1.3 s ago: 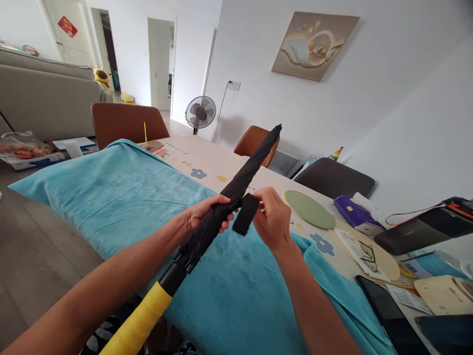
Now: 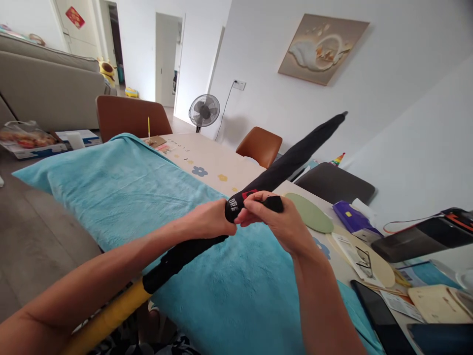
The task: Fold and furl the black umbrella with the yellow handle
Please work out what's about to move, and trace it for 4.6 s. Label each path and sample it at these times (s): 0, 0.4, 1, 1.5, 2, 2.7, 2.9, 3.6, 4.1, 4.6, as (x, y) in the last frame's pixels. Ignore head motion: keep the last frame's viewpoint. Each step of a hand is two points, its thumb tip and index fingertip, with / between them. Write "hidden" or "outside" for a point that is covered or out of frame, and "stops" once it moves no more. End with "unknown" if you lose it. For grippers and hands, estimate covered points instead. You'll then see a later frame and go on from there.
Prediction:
black umbrella with yellow handle: (235, 209) (230, 213) (208, 215) (203, 220) (197, 226) stops
left hand: (235, 228)/(229, 220) (212, 217)/(213, 212) (194, 219)/(195, 212) (196, 230)/(191, 219) (189, 237)/(183, 228) (187, 240)/(185, 226) (188, 240)/(185, 226) (187, 241)/(190, 220) (187, 240)/(190, 220) (178, 247)/(186, 221)
right hand: (249, 203)/(246, 204) (240, 216)/(233, 220) (218, 207)/(212, 206) (212, 212)/(206, 214) (213, 225)/(205, 225) (205, 223)/(202, 224) (204, 222)/(203, 223) (200, 220)/(201, 219) (199, 217)/(201, 218) (222, 215)/(218, 206)

